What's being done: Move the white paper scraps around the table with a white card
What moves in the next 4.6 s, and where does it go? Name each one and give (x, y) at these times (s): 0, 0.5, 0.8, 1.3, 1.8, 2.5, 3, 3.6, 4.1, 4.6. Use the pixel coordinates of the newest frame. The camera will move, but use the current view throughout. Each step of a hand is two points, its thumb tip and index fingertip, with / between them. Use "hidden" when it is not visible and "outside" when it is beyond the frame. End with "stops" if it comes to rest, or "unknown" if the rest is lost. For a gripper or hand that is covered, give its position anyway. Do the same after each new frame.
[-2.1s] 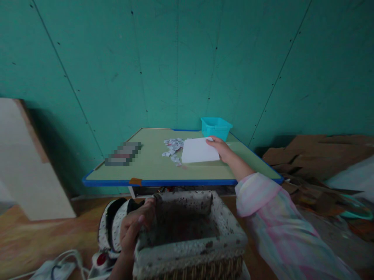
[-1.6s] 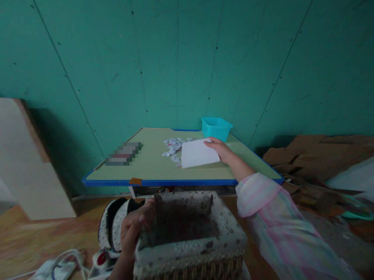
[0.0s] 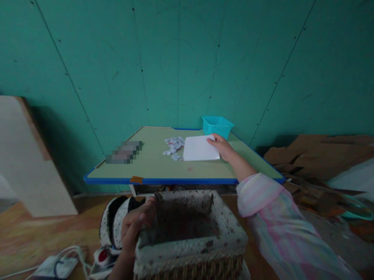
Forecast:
white card: (200, 149) (201, 145) (200, 147) (193, 155) (199, 155) (195, 148) (193, 149) (194, 147) (190, 152) (186, 147)
pile of white paper scraps: (175, 147) (176, 147) (175, 146) (171, 146) (173, 147) (172, 147) (171, 147) (172, 147) (169, 146) (167, 146)
right hand: (204, 141)/(207, 141) (206, 138)/(209, 138) (204, 139)/(207, 140) (198, 145)/(199, 144) (201, 143)/(202, 142) (200, 140)/(201, 140) (199, 142)/(200, 142) (200, 140)/(201, 139) (194, 141)/(196, 142) (189, 140)/(191, 139)

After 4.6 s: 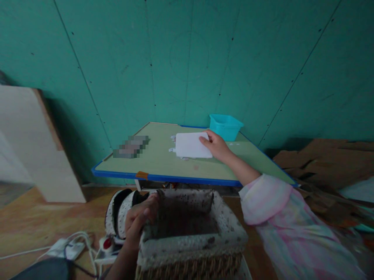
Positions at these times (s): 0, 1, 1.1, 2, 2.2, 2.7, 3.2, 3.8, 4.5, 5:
white card: (193, 145) (212, 149) (211, 149) (203, 150) (201, 151) (203, 150) (200, 153) (203, 153) (197, 154) (188, 151)
pile of white paper scraps: (174, 143) (182, 144) (182, 145) (179, 144) (179, 144) (180, 144) (178, 143) (180, 144) (176, 142) (177, 136)
right hand: (197, 138)/(199, 138) (221, 142)/(223, 142) (220, 141)/(222, 142) (210, 141)/(212, 143) (208, 142)/(210, 144) (210, 141)/(212, 144) (207, 144)/(208, 145) (210, 143)/(212, 144) (204, 143)/(205, 144) (195, 143)/(195, 142)

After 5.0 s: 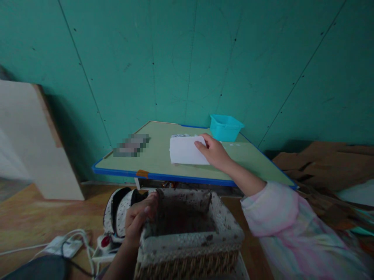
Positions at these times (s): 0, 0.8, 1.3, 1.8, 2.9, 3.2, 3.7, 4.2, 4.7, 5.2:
white card: (189, 150) (193, 148) (198, 155) (194, 161) (209, 143) (207, 143) (204, 149) (204, 146) (202, 151) (206, 144)
fabric-lined wicker basket: (188, 229) (188, 229) (187, 220) (194, 213) (187, 214) (186, 221) (188, 225) stops
pile of white paper scraps: (178, 135) (174, 141) (180, 140) (180, 140) (184, 144) stops
left hand: (150, 208)/(151, 227) (146, 209)/(150, 228) (147, 198)/(150, 216) (153, 191)/(157, 208) (149, 190)/(149, 205) (142, 191)/(147, 208) (145, 195)/(149, 213) stops
right hand: (195, 142)/(195, 142) (200, 141)/(201, 141) (205, 148)/(205, 146) (202, 154)/(205, 156) (217, 134)/(219, 136) (214, 135)/(216, 138) (209, 139)/(211, 141) (210, 137)/(212, 140) (207, 141)/(209, 142) (212, 136)/(215, 138)

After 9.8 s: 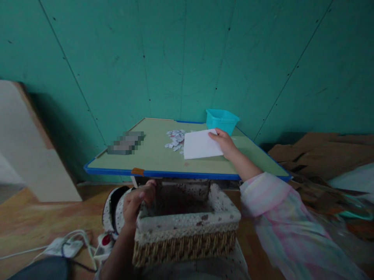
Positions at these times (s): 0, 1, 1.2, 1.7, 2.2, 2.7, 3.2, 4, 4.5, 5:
white card: (202, 145) (199, 141) (199, 140) (199, 140) (202, 141) (201, 141) (203, 142) (197, 145) (195, 147) (192, 154)
pile of white paper scraps: (176, 140) (174, 139) (175, 140) (175, 139) (176, 139) (177, 139) (177, 139) (174, 139) (175, 138) (184, 137)
right hand: (206, 132)/(209, 135) (206, 132)/(207, 135) (206, 132)/(208, 133) (205, 132)/(207, 134) (208, 131)/(210, 133) (207, 132)/(210, 135) (208, 132)/(211, 134) (204, 139)/(206, 140) (202, 141)/(204, 142) (199, 148)/(202, 148)

